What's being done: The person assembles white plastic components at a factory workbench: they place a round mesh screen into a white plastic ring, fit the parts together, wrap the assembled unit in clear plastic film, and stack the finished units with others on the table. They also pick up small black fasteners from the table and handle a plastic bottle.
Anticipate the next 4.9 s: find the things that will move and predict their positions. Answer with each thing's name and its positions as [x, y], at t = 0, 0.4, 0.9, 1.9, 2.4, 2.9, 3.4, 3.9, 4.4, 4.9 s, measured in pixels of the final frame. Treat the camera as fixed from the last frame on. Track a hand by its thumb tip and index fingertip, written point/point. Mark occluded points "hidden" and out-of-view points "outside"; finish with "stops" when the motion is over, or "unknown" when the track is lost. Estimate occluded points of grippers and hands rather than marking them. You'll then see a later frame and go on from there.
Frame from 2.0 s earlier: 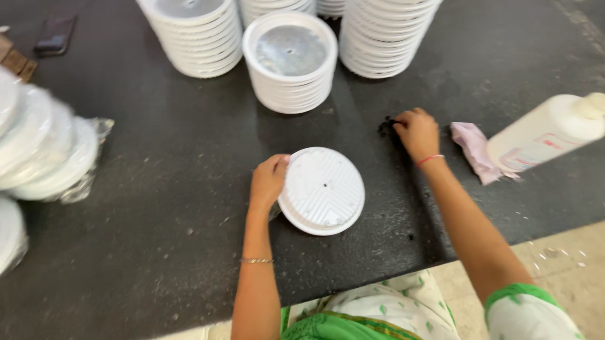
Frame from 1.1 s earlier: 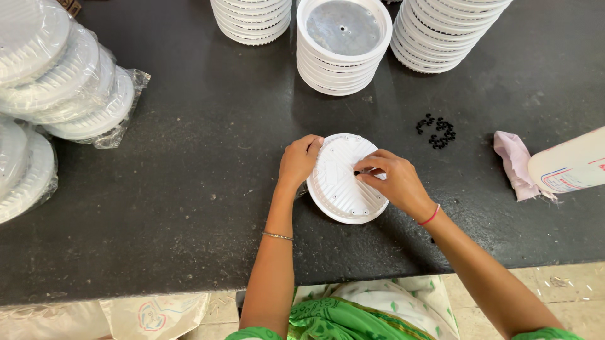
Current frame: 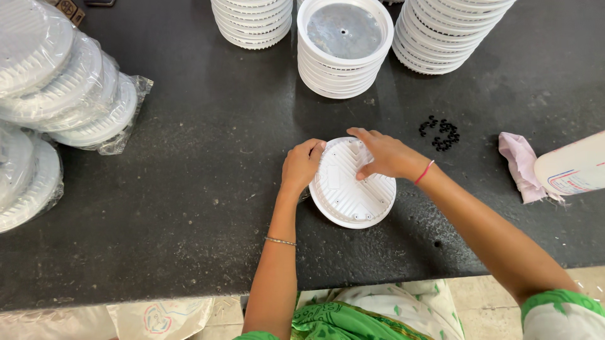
white round plastic housing: [353, 182] [353, 184] [369, 96] [377, 36] stops
clear plastic bag: [304, 196] [301, 186] [296, 172] [306, 163] [156, 311] hidden hidden hidden hidden hidden
white round plastic housing: hidden hidden outside outside outside outside outside outside [232, 229] [366, 240]
clear plastic bag: hidden hidden outside outside outside outside outside outside [236, 237] [378, 241]
left hand: [321, 145]/[322, 145] [332, 148]/[332, 146] [284, 142]/[280, 135] [310, 180]/[292, 146] [132, 320]/[138, 312] [177, 335]/outside outside outside [179, 255]/[145, 245] [377, 224]/[369, 200]
right hand: [360, 181]/[350, 130] [370, 183]/[368, 134] [452, 127]/[438, 114] [378, 195]/[372, 185] [352, 272]/[347, 268] [357, 276]/[351, 271] [349, 267]/[342, 264] [344, 266]/[338, 262] [360, 284]/[353, 260] [396, 273]/[392, 216]

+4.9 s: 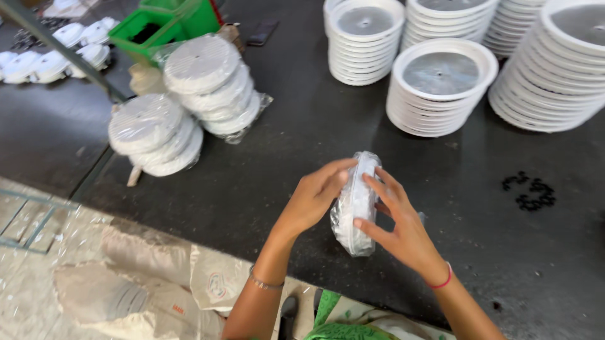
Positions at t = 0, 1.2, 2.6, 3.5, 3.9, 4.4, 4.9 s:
white round plastic housing: [349, 204] [377, 237] [369, 205] [369, 215] [371, 214] [391, 211] [390, 219]
white round plastic housing: [365, 205] [399, 238] [383, 207] [384, 219] [391, 217] hidden hidden
clear plastic bag: [355, 204] [387, 241] [371, 207] [370, 217] [379, 212] [394, 209] [396, 220]
left hand: [348, 177]/[352, 163] [365, 208]/[363, 196] [361, 200]/[362, 195] [368, 198]/[370, 195] [354, 180]/[354, 179] [412, 187]/[409, 185] [353, 167]/[348, 173]
right hand: [355, 223]/[363, 176] [410, 208]/[392, 202] [385, 209]/[388, 200] [393, 211]/[394, 204] [439, 205]/[439, 199] [442, 212]/[443, 194] [428, 213]/[423, 213]

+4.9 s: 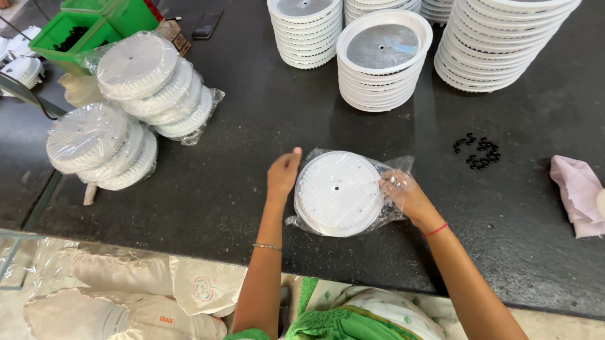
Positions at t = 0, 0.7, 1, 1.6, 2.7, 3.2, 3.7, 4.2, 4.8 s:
white round plastic housing: [338, 192] [419, 172] [405, 175] [390, 175] [390, 175] [390, 175] [390, 175] [390, 175] [428, 191]
clear plastic bag: [352, 193] [350, 186] [337, 169] [321, 155] [296, 165] [290, 170] [292, 171] [301, 148] [291, 164]
small black grommet: hidden hidden hidden hidden [404, 165] [401, 172] [402, 172] [418, 178] [436, 186]
left hand: [300, 147]/[298, 154] [343, 180]/[336, 161] [327, 161]/[325, 155] [334, 143]/[326, 149] [356, 151]/[341, 147] [353, 152]/[343, 147] [355, 154]/[344, 148] [353, 152]/[346, 145] [348, 170]/[372, 168]
right hand: [377, 180]/[374, 180] [462, 197]/[459, 196] [442, 210]/[440, 210] [459, 148]/[463, 145] [410, 171]/[408, 161] [406, 176]/[403, 168] [408, 176]/[405, 166] [429, 184]/[406, 170] [490, 187]/[482, 178]

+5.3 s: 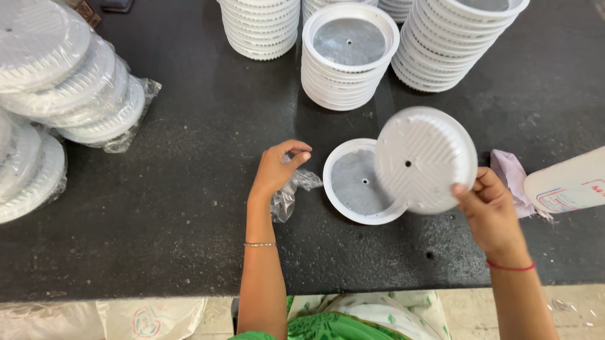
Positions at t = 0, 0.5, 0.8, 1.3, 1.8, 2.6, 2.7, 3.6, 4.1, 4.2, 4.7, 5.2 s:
white round plastic housing: [424, 161] [358, 149] [349, 142] [351, 28] [348, 29] [361, 34] stops
white round plastic housing: [365, 181] [365, 181] [365, 181] [365, 181] [365, 181] [383, 179] [387, 178] [359, 194] stops
clear plastic bag: [292, 194] [292, 194] [292, 194] [292, 194] [292, 194] [294, 165] [296, 167] [312, 213] stops
small black grommet: [407, 163] [355, 148] [347, 142] hidden hidden hidden hidden hidden hidden hidden hidden hidden
small black grommet: hidden hidden hidden hidden hidden hidden hidden hidden hidden [404, 146] [362, 190] [362, 188]
left hand: [309, 154]/[309, 147] [312, 155]/[315, 138] [305, 154]/[307, 133] [285, 135]/[290, 116] [285, 133]/[292, 118] [279, 128]/[273, 129] [281, 129]/[276, 132] [320, 146]/[317, 153] [323, 146]/[319, 151] [325, 146]/[321, 151] [329, 145]/[326, 152] [330, 145]/[327, 153]
right hand: [459, 187]/[459, 182] [384, 198]/[373, 192] [378, 192]/[364, 182] [371, 74]/[357, 63] [364, 68]/[352, 60] [357, 223]/[353, 199] [363, 218]/[357, 200] [429, 149]/[427, 141] [421, 141]/[418, 135] [406, 153]/[405, 144] [367, 195]/[361, 185] [366, 193]/[363, 181]

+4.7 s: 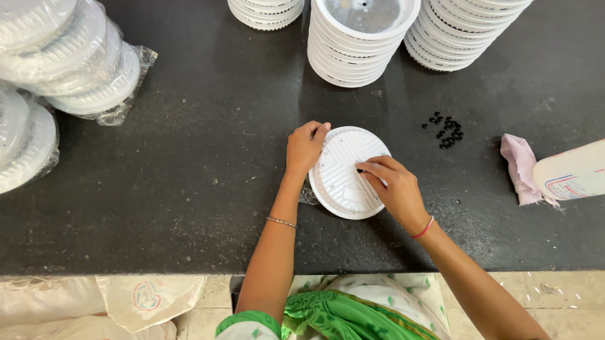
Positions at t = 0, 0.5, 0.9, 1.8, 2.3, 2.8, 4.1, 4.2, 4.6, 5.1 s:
white round plastic housing: [351, 172] [352, 172] [351, 172] [354, 171] [351, 171] [360, 170] outside stops
clear plastic bag: [307, 195] [307, 195] [307, 195] [307, 195] [307, 195] [307, 195] [296, 123] [251, 135] outside hidden
left hand: [327, 124]/[324, 131] [329, 124]/[325, 132] [328, 124]/[325, 132] [331, 123]/[328, 133] [330, 124]/[326, 131] [337, 125]/[337, 130] [287, 146]/[294, 111] [247, 162]/[247, 127] outside [165, 294]/[130, 273]
right hand: [364, 176]/[359, 165] [364, 174]/[361, 162] [370, 180]/[360, 167] [392, 190]/[363, 168] [396, 190]/[360, 166] [408, 178]/[391, 171] [348, 150]/[339, 134] [347, 175]/[339, 163] [348, 186]/[341, 181] [346, 183]/[342, 180]

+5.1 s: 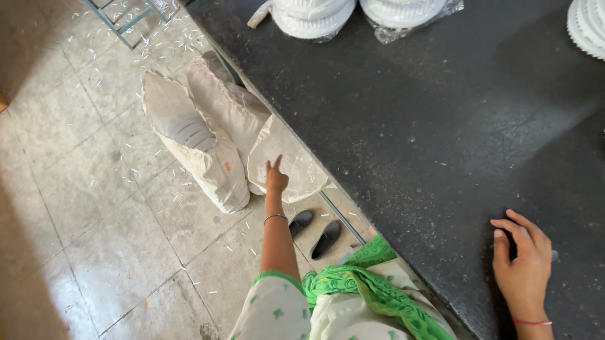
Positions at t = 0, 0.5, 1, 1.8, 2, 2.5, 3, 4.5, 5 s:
pair of white round housings: outside outside outside [516, 191] [505, 203] [497, 212] [489, 199] [464, 216] [544, 257]
clear plastic bag: outside outside outside [516, 191] [501, 206] [494, 215] [494, 200] [479, 228] [465, 204]
left hand: [284, 170]/[280, 138] outside outside [508, 225]/[524, 175] [525, 204]/[542, 173] [505, 196]/[509, 195] [485, 152]/[479, 153] [457, 164]/[447, 165] [457, 137]/[459, 135]
right hand: [499, 233]/[497, 227] [493, 228]/[492, 218] [490, 229]/[489, 219] [531, 211]/[588, 169] [532, 221]/[556, 187] [548, 225]/[552, 219] [582, 231]/[589, 226] [532, 251]/[521, 245] outside/[589, 311]

